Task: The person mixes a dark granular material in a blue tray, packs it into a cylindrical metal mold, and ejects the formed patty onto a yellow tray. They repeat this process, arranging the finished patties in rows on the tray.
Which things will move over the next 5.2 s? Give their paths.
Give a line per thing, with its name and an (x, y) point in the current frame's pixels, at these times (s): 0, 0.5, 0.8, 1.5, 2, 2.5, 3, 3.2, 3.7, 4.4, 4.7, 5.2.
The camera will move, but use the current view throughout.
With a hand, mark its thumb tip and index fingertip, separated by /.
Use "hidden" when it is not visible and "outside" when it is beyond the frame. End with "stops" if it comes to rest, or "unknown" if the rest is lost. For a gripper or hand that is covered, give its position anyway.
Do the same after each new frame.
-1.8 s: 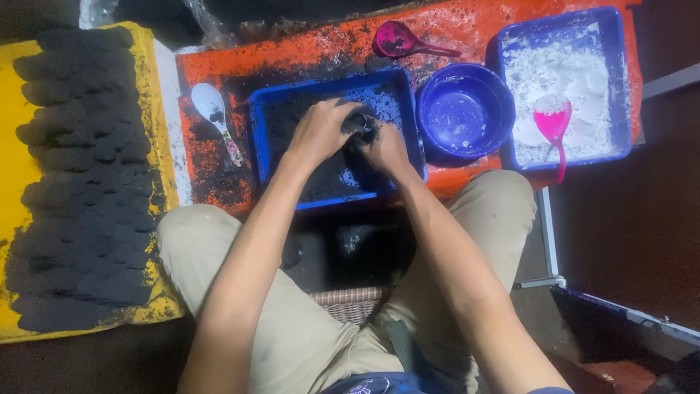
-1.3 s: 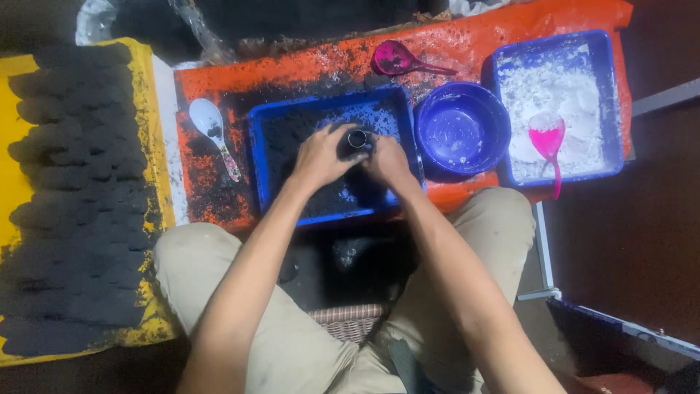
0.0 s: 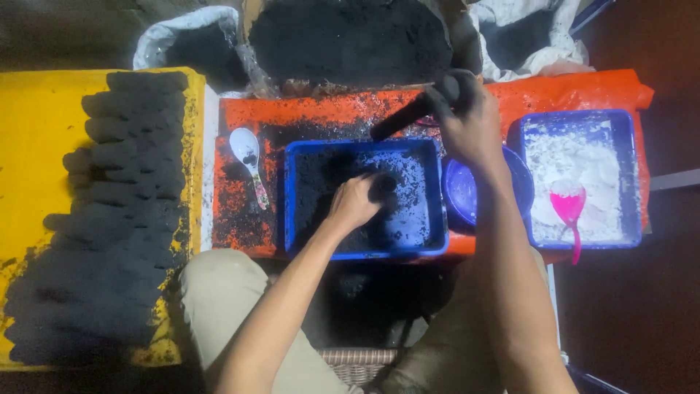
black plunger rod: (413, 112) (405, 190) (401, 186) (393, 184) (390, 181) (391, 179) (386, 178) (391, 180) (392, 184) (390, 181) (392, 182) (390, 187)
left hand: (385, 194)/(385, 180) (381, 204)/(391, 183) (381, 198)/(388, 182) (384, 198)/(389, 184) (383, 201)/(383, 190) (386, 200)/(386, 187) (386, 210)/(383, 192) (384, 208)/(385, 193) (380, 206)/(382, 198) (382, 206)/(383, 190) (386, 203)/(384, 190) (387, 201)/(390, 176)
right hand: (427, 90)/(439, 83) (405, 185)/(422, 160) (406, 183)/(404, 151) (391, 183)/(385, 168) (386, 187)/(382, 175) (384, 187)/(381, 170) (399, 180)/(387, 152) (398, 191)/(384, 167) (399, 193)/(385, 170) (396, 193)/(388, 164) (398, 192)/(400, 158) (401, 171)/(398, 177)

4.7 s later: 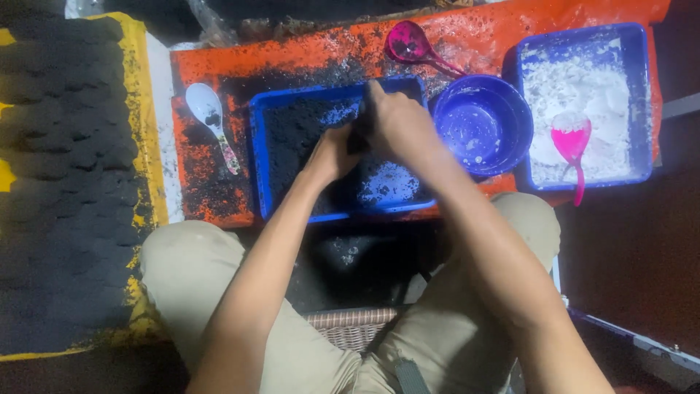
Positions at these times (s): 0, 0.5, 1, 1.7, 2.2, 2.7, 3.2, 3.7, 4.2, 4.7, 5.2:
left hand: (363, 154)/(361, 140) (365, 152)/(366, 124) (367, 156)/(369, 127) (367, 155)/(363, 131) (366, 153)/(367, 136) (368, 158)/(367, 133) (368, 155)/(368, 124) (370, 153)/(368, 128) stops
right hand: (371, 136)/(370, 96) (371, 111)/(370, 119) (380, 102)/(374, 117) (363, 117)/(364, 120) (358, 118)/(363, 125) (377, 132)/(374, 120) (377, 133)/(366, 125) (362, 126)/(355, 121) (363, 123)/(360, 120) (363, 121)/(353, 106) (367, 124)/(371, 122)

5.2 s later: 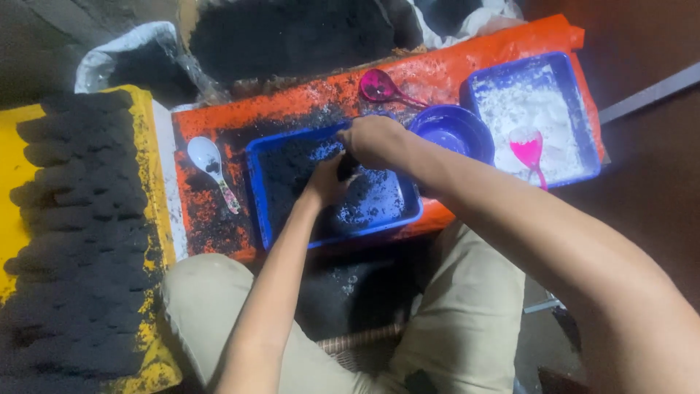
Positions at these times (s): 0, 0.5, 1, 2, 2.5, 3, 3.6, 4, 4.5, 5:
left hand: (357, 180)/(353, 159) (354, 181)/(352, 153) (357, 181)/(353, 156) (353, 179)/(348, 159) (371, 173)/(367, 166) (371, 169)/(367, 161) stops
right hand: (351, 150)/(354, 148) (357, 152)/(357, 150) (352, 146)/(352, 146) (351, 150)/(352, 152) (351, 154)/(348, 154) (349, 149)/(351, 140) (346, 154)/(354, 159) (347, 154)/(351, 151) (358, 150)/(366, 150) (355, 156)/(360, 163)

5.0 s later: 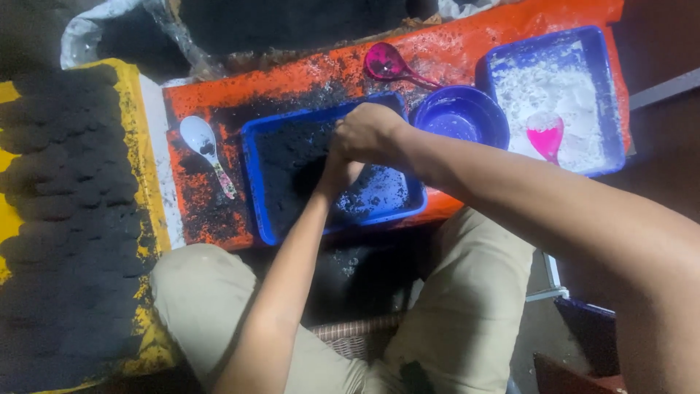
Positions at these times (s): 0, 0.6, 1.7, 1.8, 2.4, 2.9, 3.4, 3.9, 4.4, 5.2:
right hand: (355, 145)/(362, 152) (352, 142)/(328, 135) (341, 148)/(346, 124) (349, 145)/(351, 139) (349, 138)/(359, 142) (358, 136)/(353, 127) (355, 138)/(362, 138) (353, 131)/(357, 136) (349, 135)/(364, 147) (348, 143)/(351, 129)

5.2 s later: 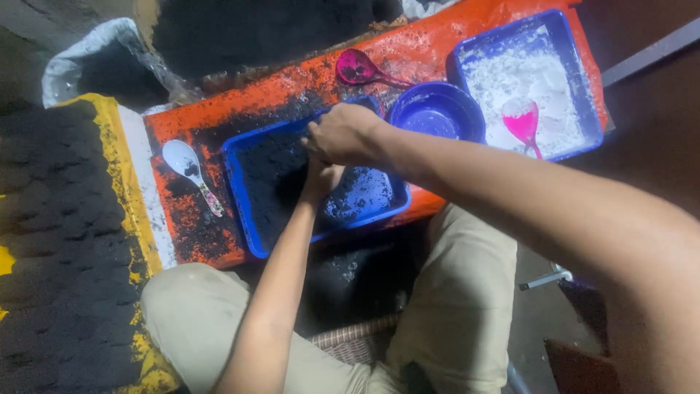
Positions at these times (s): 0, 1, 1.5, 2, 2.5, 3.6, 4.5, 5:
right hand: (317, 149)/(320, 135) (318, 144)/(326, 141) (323, 142)/(325, 127) (326, 143)/(339, 148) (314, 153)/(319, 127) (332, 141)/(337, 143) (335, 142)/(343, 152) (335, 143)/(343, 147)

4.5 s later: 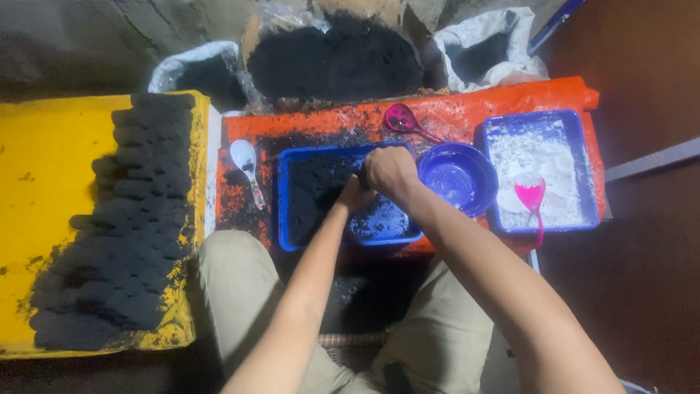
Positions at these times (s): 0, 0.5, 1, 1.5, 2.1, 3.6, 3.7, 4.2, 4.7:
cylindrical metal mold: (362, 188) (366, 190) (365, 190) (367, 186) (336, 181) (346, 184) (346, 184) (342, 186) (348, 187)
black plunger rod: (370, 177) (373, 180) (370, 178) (376, 173) (380, 186) (387, 185) (387, 185) (382, 188) (389, 191)
left hand: (378, 195)/(370, 192) (379, 188)/(376, 191) (380, 189)/(374, 193) (380, 191)/(376, 185) (345, 182)/(349, 174) (363, 179)/(364, 186) stops
right hand: (377, 169)/(380, 178) (376, 170)/(381, 174) (380, 168)/(381, 180) (384, 172)/(387, 177) (387, 204)/(385, 180) (383, 190)/(383, 190) (382, 191)/(382, 189) (379, 191)/(381, 185) (381, 203)/(381, 190)

